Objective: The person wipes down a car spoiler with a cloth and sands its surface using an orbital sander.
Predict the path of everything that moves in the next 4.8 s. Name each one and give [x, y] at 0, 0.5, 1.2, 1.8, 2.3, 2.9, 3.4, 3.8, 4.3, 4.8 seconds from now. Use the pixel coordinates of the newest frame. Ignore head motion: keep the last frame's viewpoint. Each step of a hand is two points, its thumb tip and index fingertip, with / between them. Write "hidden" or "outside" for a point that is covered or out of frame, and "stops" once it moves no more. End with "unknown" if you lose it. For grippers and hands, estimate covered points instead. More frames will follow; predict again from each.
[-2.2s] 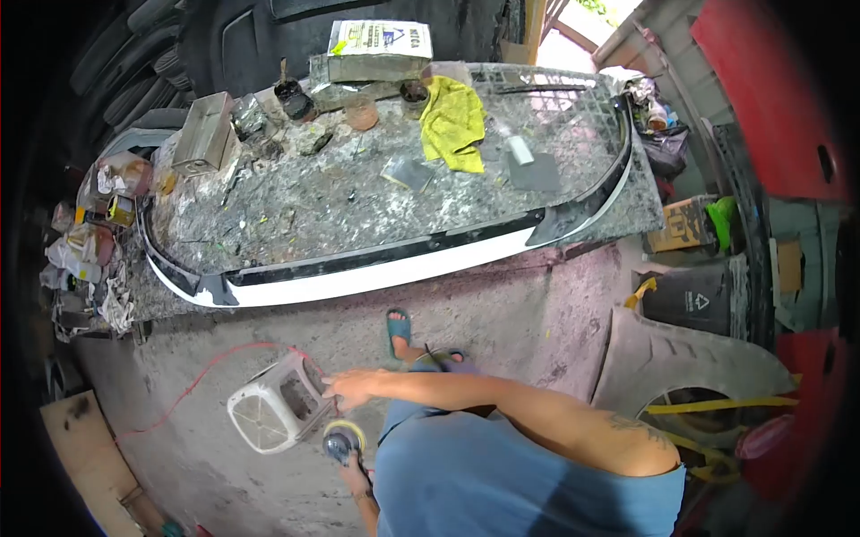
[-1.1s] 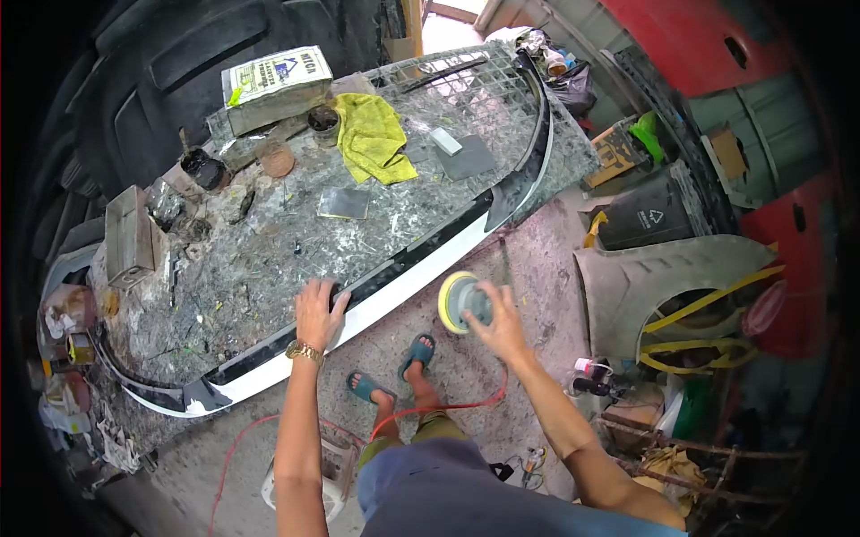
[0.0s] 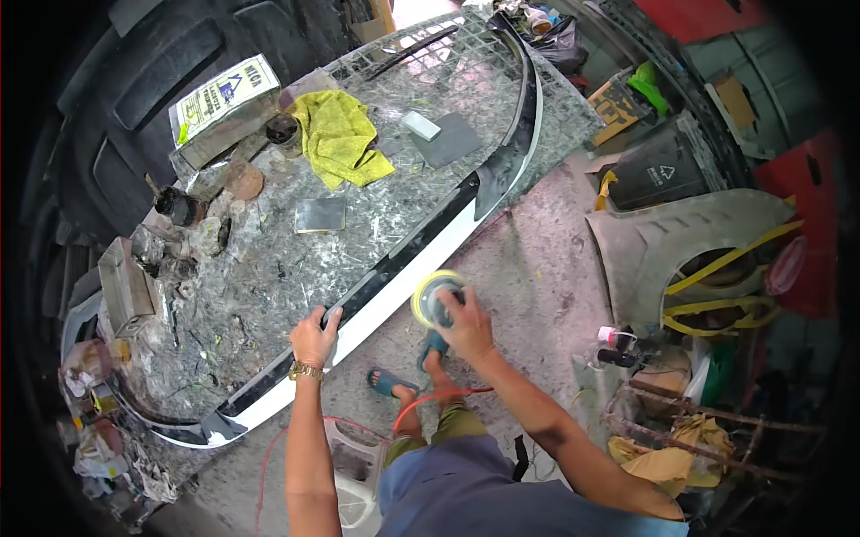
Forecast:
orbital sander with yellow pad: [441, 299] [431, 297] [422, 299] [420, 313] [439, 296] [472, 259] [476, 239] [489, 234] [499, 233] [503, 224]
right hand: [434, 327]/[431, 296] [428, 322]/[428, 293] [414, 330]/[414, 301] [420, 336]/[415, 309] [442, 316]/[439, 284] [467, 271]/[480, 242] [468, 257]/[483, 229] [480, 249]/[496, 222] [493, 243]/[505, 212] [497, 233]/[506, 201]

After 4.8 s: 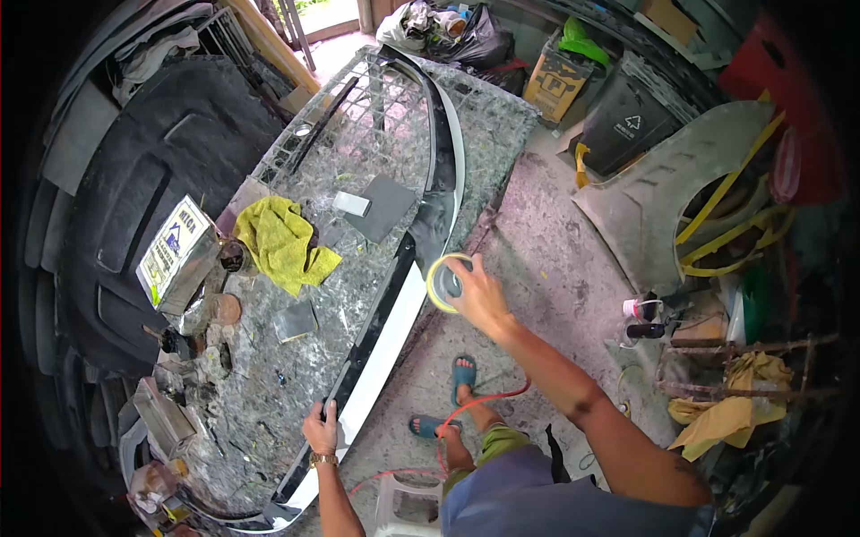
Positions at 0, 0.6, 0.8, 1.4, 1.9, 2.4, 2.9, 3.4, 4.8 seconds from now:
orbital sander with yellow pad: [451, 282] [448, 280] [447, 279] [450, 275] [447, 275] [450, 271] [446, 273] [450, 264] [441, 258]
long black and white car spoiler: [363, 380] [361, 380] [362, 380] [362, 380] [362, 380] [361, 379] [360, 379] [362, 379] [383, 352]
left hand: [331, 398]/[323, 413] [332, 398]/[324, 410] [332, 398]/[323, 410] [332, 398]/[324, 410] [332, 399]/[324, 412] [331, 398]/[323, 412] [332, 398]/[324, 409] [332, 398]/[323, 409] [393, 258]/[385, 277]
right hand: [449, 292]/[446, 258] [447, 290]/[446, 256] [446, 288]/[447, 252] [450, 287]/[443, 254] [447, 284]/[444, 250] [449, 282]/[440, 250] [445, 281]/[442, 246] [447, 275]/[438, 245] [435, 272]/[443, 240]

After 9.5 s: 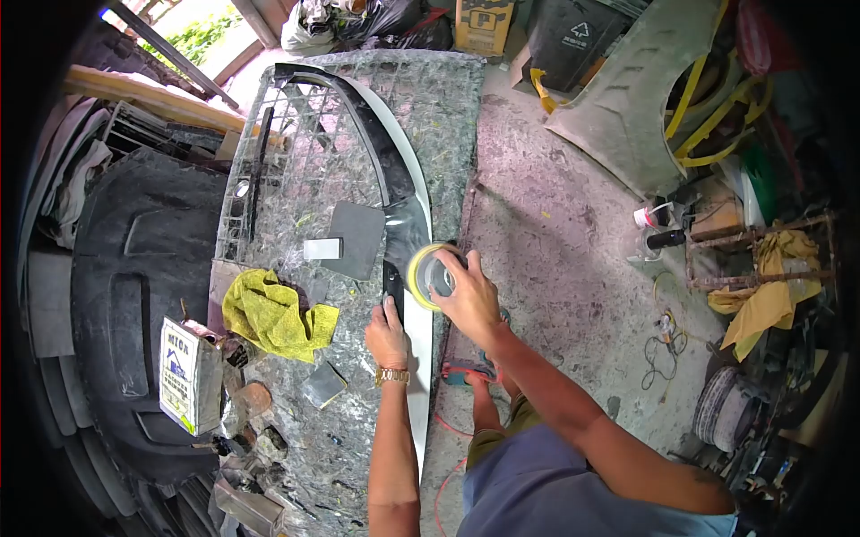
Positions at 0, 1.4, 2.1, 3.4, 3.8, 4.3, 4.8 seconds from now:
right hand: [435, 288]/[440, 251] [443, 300]/[439, 261] [443, 305]/[442, 266] [434, 296]/[440, 256] [433, 291]/[439, 253] [440, 295]/[443, 257] [443, 300]/[444, 259]

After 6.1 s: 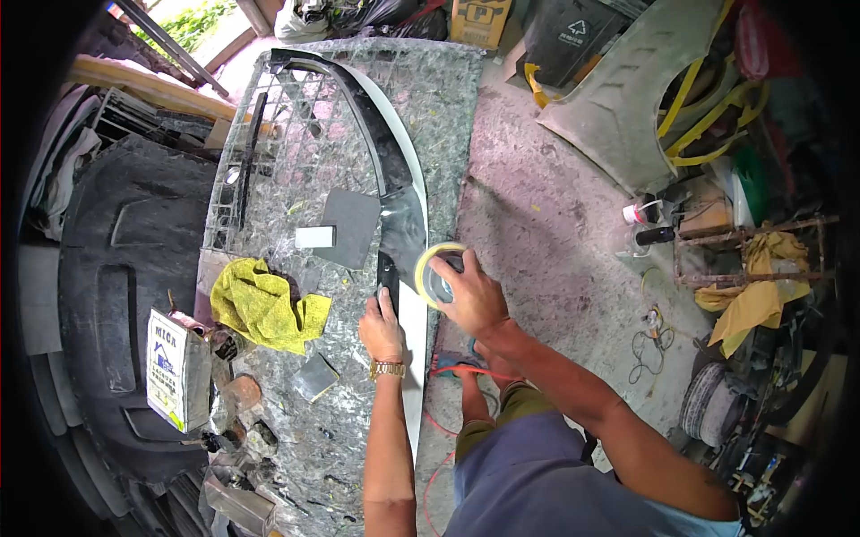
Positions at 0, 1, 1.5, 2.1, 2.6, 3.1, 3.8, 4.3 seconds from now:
orbital sander with yellow pad: [443, 275] [437, 271] [442, 272] [422, 249] [427, 261] [427, 262] [434, 270] [436, 273]
right hand: [438, 295]/[433, 257] [434, 287]/[426, 250] [437, 291]/[430, 255] [422, 260]/[407, 228] [435, 277]/[413, 246] [432, 274]/[406, 249] [434, 288]/[419, 255] [442, 293]/[420, 264]

